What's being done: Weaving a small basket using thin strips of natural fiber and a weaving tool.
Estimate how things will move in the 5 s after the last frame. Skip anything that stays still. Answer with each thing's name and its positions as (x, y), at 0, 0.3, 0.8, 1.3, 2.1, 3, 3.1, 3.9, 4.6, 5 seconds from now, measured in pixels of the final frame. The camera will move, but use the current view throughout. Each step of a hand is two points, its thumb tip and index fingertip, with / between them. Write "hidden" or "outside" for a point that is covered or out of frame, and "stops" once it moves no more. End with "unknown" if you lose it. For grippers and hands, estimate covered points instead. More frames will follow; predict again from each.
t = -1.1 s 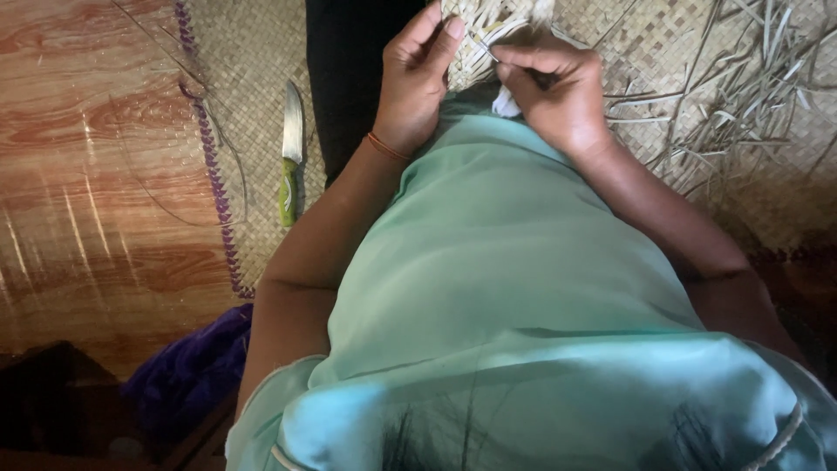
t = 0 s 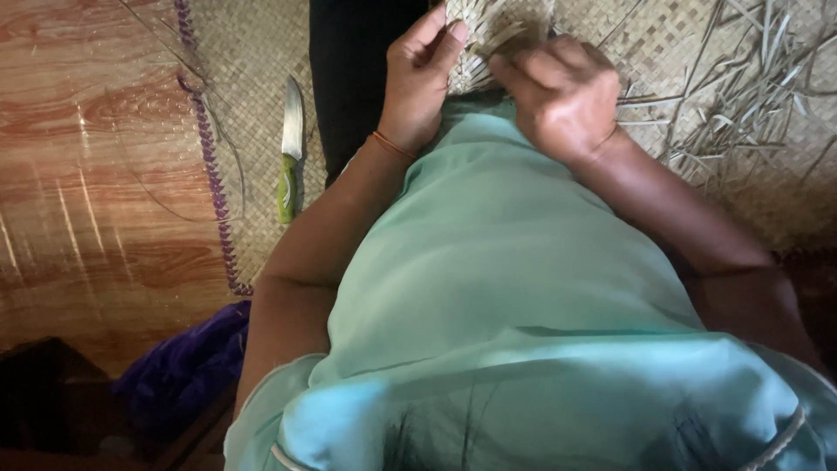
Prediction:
metal weaving tool with white handle: (506, 73) (505, 61) (508, 61) (511, 60) (505, 75) (503, 57) (499, 58) hidden hidden hidden
left hand: (461, 35)/(458, 3) (465, 34)/(460, 2) (465, 34)/outside (463, 37)/(459, 1) (466, 35)/outside (460, 34)/(461, 5) (461, 36)/(464, 7) (476, 40)/(481, 11) (473, 34)/(472, 3) (468, 26)/outside
right hand: (513, 69)/(491, 57) (512, 61)/(502, 57) (531, 63)/(500, 55) (526, 58)/(509, 55) (514, 80)/(507, 68) (508, 65)/(484, 45) (505, 62)/(481, 45) (516, 46)/(501, 30) (513, 45)/(496, 46) (495, 38)/(482, 24)

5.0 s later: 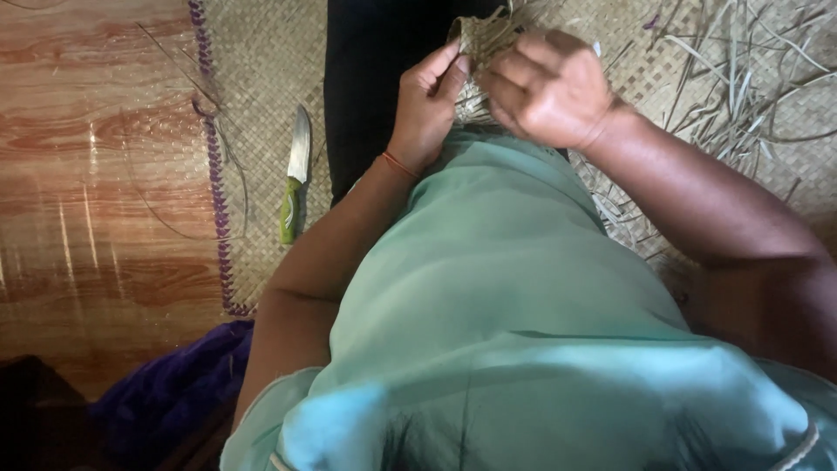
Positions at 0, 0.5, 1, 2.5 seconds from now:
small woven fiber basket: (492, 68) (494, 56) (493, 65) (482, 46)
metal weaving tool with white handle: hidden (619, 18) (540, 59) (591, 71)
right hand: (491, 78)/(480, 66) outside/(581, 4) (501, 71)/(511, 55) (536, 70)/(542, 52)

